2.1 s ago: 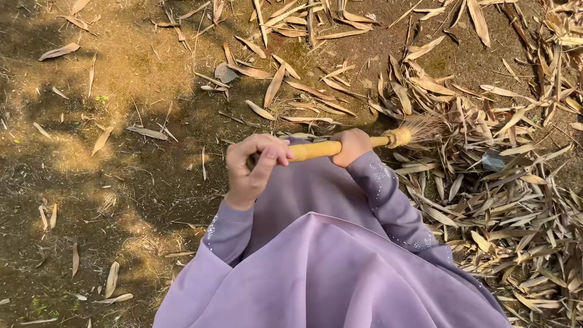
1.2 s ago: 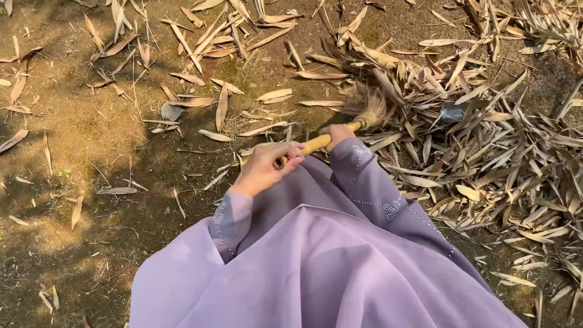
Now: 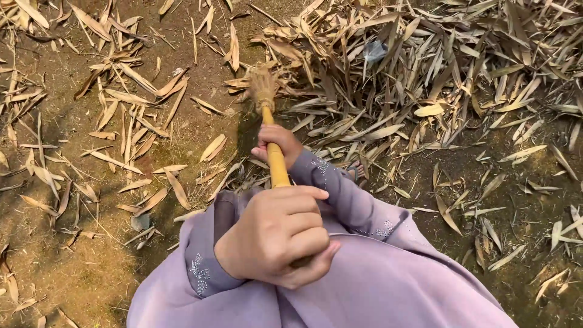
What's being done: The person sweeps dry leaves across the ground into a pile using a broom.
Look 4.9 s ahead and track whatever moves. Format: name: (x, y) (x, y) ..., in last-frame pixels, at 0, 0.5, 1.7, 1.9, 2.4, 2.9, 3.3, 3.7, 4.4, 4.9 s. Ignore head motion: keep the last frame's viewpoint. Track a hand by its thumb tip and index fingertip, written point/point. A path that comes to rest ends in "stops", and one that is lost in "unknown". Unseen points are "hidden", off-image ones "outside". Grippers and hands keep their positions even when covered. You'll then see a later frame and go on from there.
bamboo-handled broom: (272, 146) (394, 107) (404, 108) (409, 130) (405, 181) (416, 196) (471, 171) (532, 215) (509, 198) outside
pile of dry leaves: (419, 73) (509, 44) outside outside (565, 88) (570, 114) outside outside outside outside
left hand: (336, 244)/(310, 246) (408, 148)/(403, 142) (564, 178)/(533, 174) (506, 168)/(487, 164) (462, 247)/(446, 245) (469, 278)/(461, 276) (492, 234)/(487, 232) outside outside outside
right hand: (254, 147)/(269, 143) (373, 124)/(370, 113) (348, 136)/(354, 129) (360, 142)/(368, 138) (365, 176)/(373, 174) (373, 188)/(378, 181) (425, 164)/(430, 163) (446, 194)/(455, 190) (449, 197)/(446, 187) (506, 186)/(517, 180)

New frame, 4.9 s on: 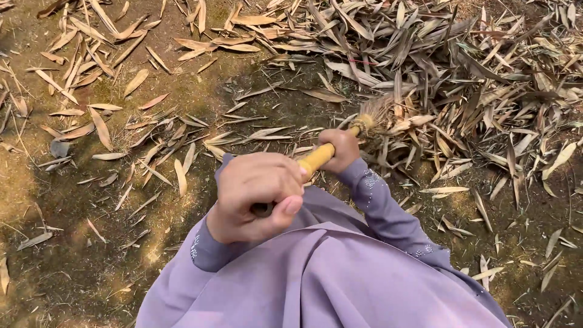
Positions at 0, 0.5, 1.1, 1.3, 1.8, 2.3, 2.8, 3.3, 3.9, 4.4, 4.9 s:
bamboo-handled broom: (326, 151) (316, 166) (353, 178) (306, 234) (254, 301) (384, 254) (448, 234) outside (401, 307) outside outside
pile of dry leaves: (442, 77) (484, 83) (473, 120) (447, 161) (455, 212) (525, 183) (574, 167) outside outside outside outside
left hand: (302, 198)/(289, 202) (379, 222)/(360, 214) (345, 229)/(336, 225) outside outside outside (454, 300)/(448, 298) outside outside outside outside
right hand: (312, 152)/(323, 148) (305, 181)/(308, 174) (339, 174)/(346, 171) (291, 216)/(298, 214) (237, 293)/(245, 281) (356, 239)/(361, 233) (418, 214)/(423, 209) (391, 320)/(398, 314) (361, 291)/(365, 284) (376, 323)/(381, 315) (437, 322)/(441, 317)

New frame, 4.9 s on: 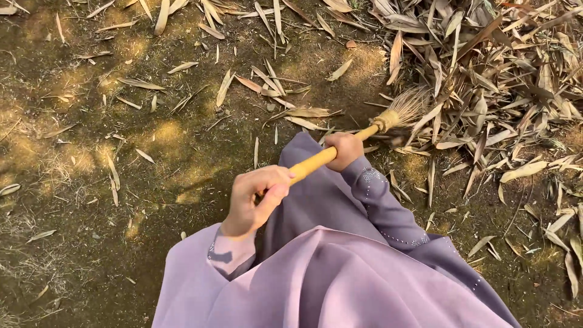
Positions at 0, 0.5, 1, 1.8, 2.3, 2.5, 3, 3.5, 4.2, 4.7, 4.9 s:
bamboo-handled broom: (332, 152) (316, 194) (474, 156) outside outside outside outside outside outside outside outside
pile of dry leaves: (487, 77) (546, 98) outside outside outside outside outside outside outside outside outside
left hand: (284, 185)/(280, 192) (407, 295)/(380, 287) (535, 206)/(523, 199) outside outside outside outside outside outside outside outside
right hand: (323, 154)/(329, 149) (286, 202)/(298, 195) (423, 160)/(436, 157) (536, 132)/(548, 129) (582, 128)/outside outside (534, 104)/(544, 99) outside outside outside outside

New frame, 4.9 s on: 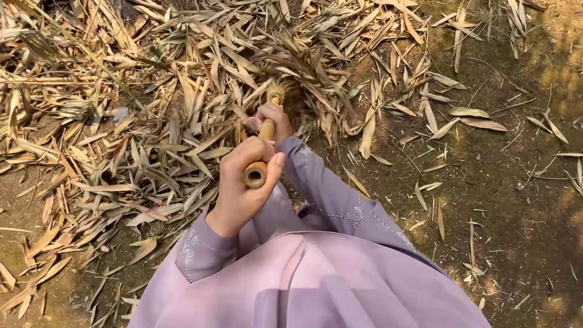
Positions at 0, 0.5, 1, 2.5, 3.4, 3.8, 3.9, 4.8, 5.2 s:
bamboo-handled broom: (268, 128) (236, 129) (201, 83) outside (225, 153) (252, 278) (251, 276) (249, 131) (236, 225)
pile of dry leaves: (214, 100) (174, 51) (159, 41) outside (156, 45) (182, 141) (179, 138) (194, 63) (175, 74)
left hand: (282, 155)/(270, 164) (177, 120)/(175, 137) (189, 94)/(176, 102) outside (292, 242)/(274, 247) (366, 272)/(363, 304) (347, 251)/(344, 283) (237, 171)/(238, 175) (232, 258)/(251, 260)
right hand: (252, 120)/(261, 121) (233, 134)/(248, 137) (197, 89)/(207, 87) outside (228, 164)/(217, 159) (252, 281)/(250, 263) (252, 283)/(250, 266) (254, 137)/(245, 133) (245, 229)/(234, 219)

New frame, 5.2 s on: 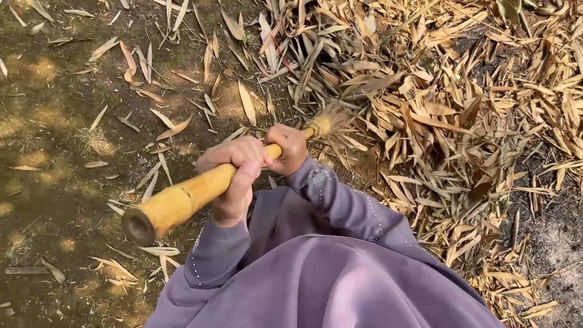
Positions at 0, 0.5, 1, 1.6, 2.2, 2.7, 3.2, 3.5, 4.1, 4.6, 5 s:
bamboo-handled broom: (269, 153) (295, 127) (332, 131) (334, 133) (174, 48) (226, 75) (125, 5) outside outside outside (290, 1)
pile of dry leaves: (428, 123) (417, 108) (443, 107) (458, 81) outside outside outside outside outside outside outside
left hand: (250, 161)/(242, 176) (306, 143)/(302, 139) (332, 138)/(336, 138) (303, 129)/(311, 139) (164, 62)/(161, 65) (183, 74)/(184, 69) outside outside outside outside outside
right hand: (257, 152)/(270, 144) (285, 126)/(283, 124) (321, 138)/(322, 124) (324, 138)/(324, 130) (179, 64)/(188, 57) (239, 96)/(241, 89) (155, 41)/(157, 32) (169, 25)/(172, 24) outside outside (293, 25)/(294, 24)

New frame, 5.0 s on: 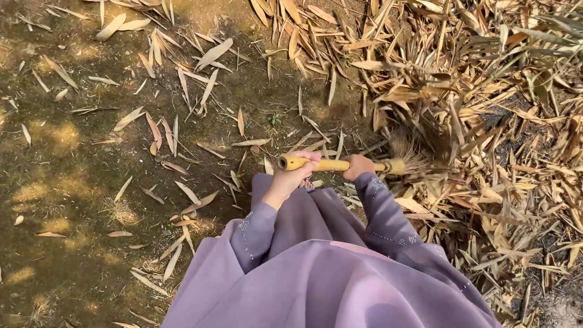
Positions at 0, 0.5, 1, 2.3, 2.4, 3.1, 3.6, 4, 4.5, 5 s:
bamboo-handled broom: (346, 166) (312, 141) (331, 116) (327, 305) (337, 284) outside outside outside outside outside
pile of dry leaves: (455, 146) (472, 138) (465, 136) outside outside outside outside outside outside outside
left hand: (315, 163)/(317, 158) (280, 163)/(285, 158) (337, 145)/(339, 140) outside outside outside outside outside outside outside
right hand: (342, 169)/(341, 163) (309, 143)/(310, 132) (315, 123)/(323, 116) (299, 266)/(305, 257) (308, 254)/(313, 245) (452, 300)/(458, 286) (477, 323)/(484, 313) outside outside/(439, 327) outside

